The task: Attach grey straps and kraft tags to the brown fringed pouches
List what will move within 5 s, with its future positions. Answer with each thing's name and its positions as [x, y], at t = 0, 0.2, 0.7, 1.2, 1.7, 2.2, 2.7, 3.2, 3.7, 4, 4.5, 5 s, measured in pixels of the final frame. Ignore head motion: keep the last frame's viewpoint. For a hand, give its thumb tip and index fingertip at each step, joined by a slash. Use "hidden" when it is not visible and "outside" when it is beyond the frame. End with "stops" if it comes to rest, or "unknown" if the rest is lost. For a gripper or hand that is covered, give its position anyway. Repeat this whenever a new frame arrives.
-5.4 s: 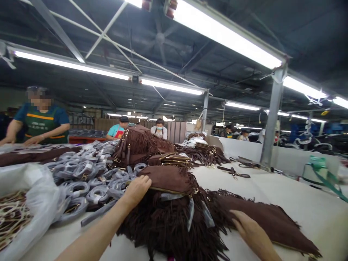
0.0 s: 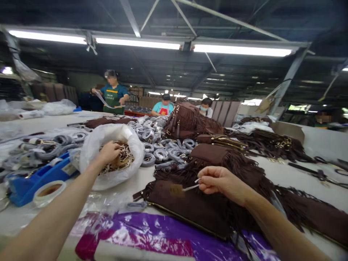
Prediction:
brown fringed pouch: [185, 203] [185, 203] [211, 206] [198, 207] [205, 211] [196, 208] [196, 206] [190, 202] [187, 204] [186, 203] [185, 197] [185, 199]
kraft paper tag with string: [176, 190] [205, 211] [236, 229] [272, 250] outside hidden hidden hidden hidden hidden outside outside
right hand: [199, 178]/[199, 177] [229, 207]/[224, 203] outside [235, 256]/[227, 259] [222, 253]/outside [211, 245]/[208, 254] [205, 243]/[200, 251] [201, 246]/[196, 254] [201, 247]/[196, 256] [202, 246]/[198, 256] [200, 225]/[200, 234] [204, 226]/[202, 234]

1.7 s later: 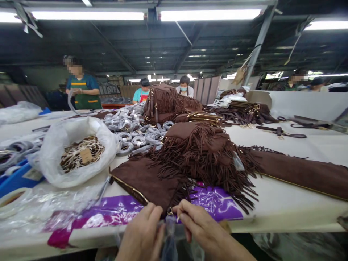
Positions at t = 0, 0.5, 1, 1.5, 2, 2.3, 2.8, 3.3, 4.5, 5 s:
brown fringed pouch: [151, 183] [147, 182] [151, 180] [148, 179] [148, 180] [147, 180] [143, 175] [148, 177] stops
kraft paper tag with string: [224, 228] hidden hidden hidden hidden hidden [182, 225] [183, 228] [173, 198] [173, 193]
left hand: [156, 222]/[161, 212] [158, 219]/[163, 216] [159, 209]/[161, 217] [157, 208]/[160, 214] [157, 210]/[159, 219] [155, 207]/[157, 214] [159, 188]/[162, 194] [165, 201]/[165, 212] [159, 197]/[155, 200] [161, 197]/[157, 201]
right hand: [180, 212]/[181, 223] [171, 208]/[170, 215] [169, 207]/[166, 214] [167, 210]/[163, 218] [167, 212]/[163, 220] [167, 211]/[164, 219] [164, 195]/[164, 202] [167, 194]/[166, 202] [182, 193]/[185, 192] [183, 191]/[186, 193]

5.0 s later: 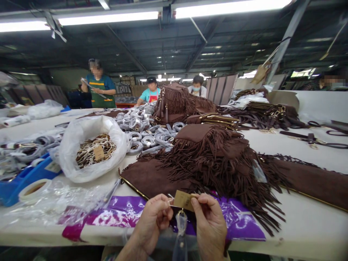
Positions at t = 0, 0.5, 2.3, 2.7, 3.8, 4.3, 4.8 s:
brown fringed pouch: [158, 180] [158, 180] hidden hidden [161, 197] [161, 197] [168, 196]
kraft paper tag with string: [184, 201] [181, 207] hidden hidden hidden [210, 230] [211, 236]
left hand: [172, 204]/[167, 207] [173, 198]/[170, 203] [101, 192]/[105, 190] [105, 175]/[113, 176] [111, 179]/[116, 174] [184, 235]/[184, 258] [164, 218]/[168, 212]
right hand: [195, 199]/[199, 202] [195, 207]/[192, 218] unknown

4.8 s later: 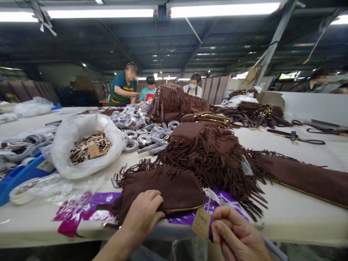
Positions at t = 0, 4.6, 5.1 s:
brown fringed pouch: [163, 191] [142, 168] [142, 168]
left hand: [159, 210]/[163, 205] [143, 145]/[149, 141] [140, 149]/[147, 143]

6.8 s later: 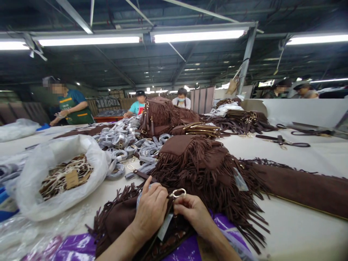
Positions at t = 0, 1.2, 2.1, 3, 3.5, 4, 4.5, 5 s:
brown fringed pouch: [130, 221] [129, 228] [136, 227] [136, 228] [135, 232] [136, 242] [143, 242] [146, 240]
coiled grey strap: [144, 197] [144, 201] [150, 200] [151, 200] [148, 203] [149, 211] [175, 190] hidden
left hand: [166, 196]/[170, 201] [170, 191]/[171, 198] [177, 205]/[179, 213] [176, 209]/[179, 218] [155, 249]/[156, 239] [145, 234]/[150, 240] [135, 223]/[139, 228] [141, 215]/[144, 222]
right hand: [175, 208]/[175, 213] [191, 212]/[187, 212] [184, 207]/[185, 209] [180, 209]/[182, 215] [155, 193]/[157, 190] [158, 200]/[159, 207] [172, 203]/[174, 194] [153, 233]/[145, 226]

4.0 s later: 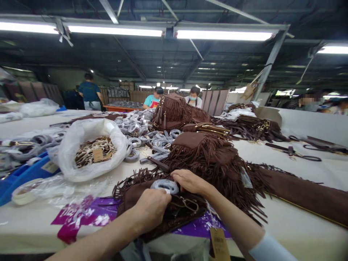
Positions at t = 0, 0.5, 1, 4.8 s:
brown fringed pouch: [155, 207] [162, 207] [163, 206] hidden
coiled grey strap: [164, 187] [194, 170] hidden hidden
brown fringed pouch: [202, 149] [202, 149] [202, 149] [200, 155]
left hand: [162, 202]/[166, 207] [156, 192]/[158, 197] [163, 185]/[165, 191] [150, 184]/[148, 193]
right hand: [173, 180]/[173, 186] [192, 179]/[193, 173] [167, 204]/[159, 198] [218, 160]/[203, 155]

